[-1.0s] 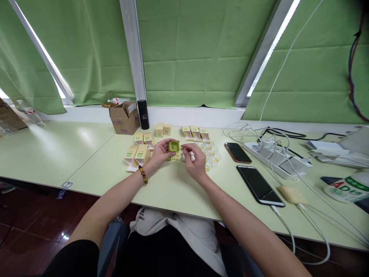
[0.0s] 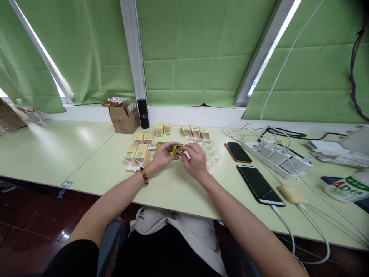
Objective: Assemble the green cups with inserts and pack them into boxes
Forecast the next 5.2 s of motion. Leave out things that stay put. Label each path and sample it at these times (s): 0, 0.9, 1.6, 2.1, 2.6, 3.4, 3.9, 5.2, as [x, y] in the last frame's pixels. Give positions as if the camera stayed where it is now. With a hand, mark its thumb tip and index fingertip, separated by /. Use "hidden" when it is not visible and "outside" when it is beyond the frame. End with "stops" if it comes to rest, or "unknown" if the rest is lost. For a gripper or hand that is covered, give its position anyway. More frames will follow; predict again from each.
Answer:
green square plastic cup: [176, 150] [176, 151] [180, 147] [179, 149] [179, 149] [182, 146] [179, 149] [179, 146]
left hand: [181, 159]/[181, 146] [181, 160]/[180, 145] [179, 152]/[176, 140] [177, 148]/[175, 150] [176, 148]/[175, 151] [170, 144]/[170, 144] [177, 153]/[178, 142] [177, 151]/[178, 140]
right hand: [181, 150]/[178, 150] [181, 151]/[177, 151] [182, 152]/[181, 143] [180, 153]/[181, 145] [180, 152]/[180, 145] [183, 151]/[184, 142] [181, 154]/[178, 144] [181, 152]/[175, 150]

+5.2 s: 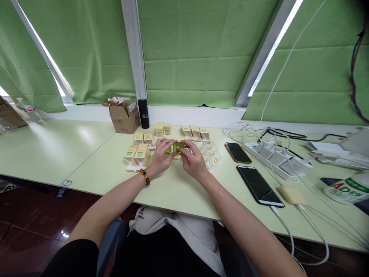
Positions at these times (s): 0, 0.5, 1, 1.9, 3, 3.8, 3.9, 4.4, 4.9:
green square plastic cup: [179, 146] [179, 146] [177, 144] [182, 147] [171, 142] [171, 142] [171, 142] [172, 144] [174, 144]
right hand: [181, 153]/[175, 150] [181, 153]/[174, 148] [180, 154]/[182, 141] [179, 151]/[180, 143] [195, 165]/[194, 162] [192, 144]/[189, 140] [192, 144]/[189, 140] [185, 148]/[184, 141] [183, 147]/[187, 139]

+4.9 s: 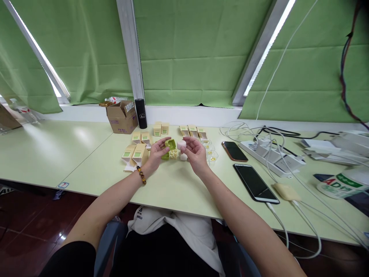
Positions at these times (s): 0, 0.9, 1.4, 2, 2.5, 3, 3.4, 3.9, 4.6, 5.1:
white cylindrical insert: [182, 145] [180, 147] [179, 148] [178, 149] [173, 145] [175, 150] stops
left hand: [171, 148]/[171, 139] [178, 151]/[174, 143] [178, 152]/[175, 139] [177, 154]/[176, 138] [174, 145]/[174, 140] [177, 150]/[180, 148] [177, 150]/[180, 146] [177, 149]/[179, 148] [180, 152]/[179, 144] [180, 149]/[179, 147]
right hand: [180, 147]/[184, 139] [178, 146]/[179, 144] [177, 146]/[177, 143] [176, 147]/[178, 147] [174, 153]/[176, 142] [176, 152]/[173, 145] [176, 152]/[173, 146] [176, 153]/[173, 146] [178, 153]/[171, 144] [177, 153]/[170, 144]

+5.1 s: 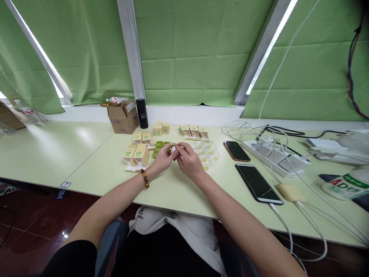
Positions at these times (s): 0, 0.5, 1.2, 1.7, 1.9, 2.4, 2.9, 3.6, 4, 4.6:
green square plastic cup: [172, 148] [174, 148] [180, 148] [179, 150] [178, 150] [173, 144] [169, 142] [166, 141] stops
small yellow ring handle: hidden hidden [184, 144] [173, 149] [172, 148] [169, 143] [164, 141] hidden hidden hidden
white cylindrical insert: [174, 150] [174, 149] hidden hidden hidden hidden hidden [169, 144] [167, 138] [169, 140]
clear plastic cup with yellow label: hidden hidden hidden hidden hidden [203, 167] [188, 155] [178, 148] [186, 146] [184, 147]
left hand: [181, 149]/[180, 147] [177, 147]/[176, 151] [175, 147]/[176, 145] [180, 157]/[180, 144] [181, 156]/[179, 145] [178, 150]/[175, 141] [173, 146]/[171, 142] [171, 144]/[170, 141] [168, 141]/[167, 140] [168, 143]/[166, 141]
right hand: [178, 153]/[171, 144] [176, 154]/[176, 142] [177, 150]/[180, 141] [177, 151]/[183, 137] [183, 144]/[183, 139] [212, 161]/[206, 162] [191, 151]/[191, 156] [179, 146]/[180, 143] [195, 139]/[187, 140] [180, 150]/[185, 140]

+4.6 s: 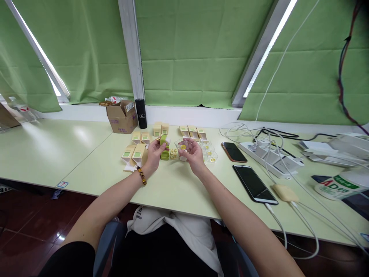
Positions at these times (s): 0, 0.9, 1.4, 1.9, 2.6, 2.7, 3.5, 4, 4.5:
green square plastic cup: [163, 140] [169, 142] [172, 144] [174, 145] [179, 146] [179, 145] [175, 145] [181, 142] [183, 141]
left hand: [167, 143]/[165, 141] [174, 149]/[170, 138] [175, 152]/[172, 140] [176, 153]/[172, 140] [176, 149]/[173, 142] [176, 149]/[174, 142] [175, 148]/[172, 143] [170, 144]/[171, 140] [172, 145]/[172, 144]
right hand: [179, 151]/[184, 140] [177, 149]/[179, 144] [178, 149]/[179, 145] [180, 149]/[180, 146] [173, 152]/[180, 143] [173, 152]/[181, 141] [171, 156]/[177, 141] [186, 144]/[183, 142] [190, 141]/[186, 143]

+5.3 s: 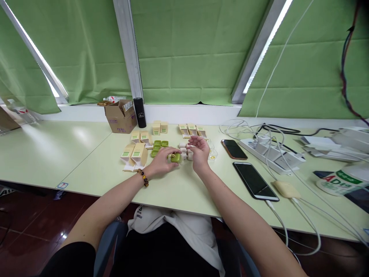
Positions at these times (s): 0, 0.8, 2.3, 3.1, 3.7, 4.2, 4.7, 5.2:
pale yellow carton: [183, 129] [183, 129] [184, 129] [186, 135] [186, 136] [177, 143] [177, 144] [175, 138]
left hand: [178, 164]/[181, 154] [180, 171]/[185, 161] [190, 135]/[190, 133] [168, 164]/[180, 158] [179, 146]/[177, 131] [167, 148]/[169, 144] [168, 150]/[171, 145] [173, 145]/[166, 133]
right hand: [190, 148]/[192, 138] [191, 148]/[191, 139] [200, 141]/[202, 136] [188, 135]/[190, 134] [181, 144]/[189, 132] [179, 151]/[183, 145] [176, 154]/[181, 145] [179, 146]/[187, 134]

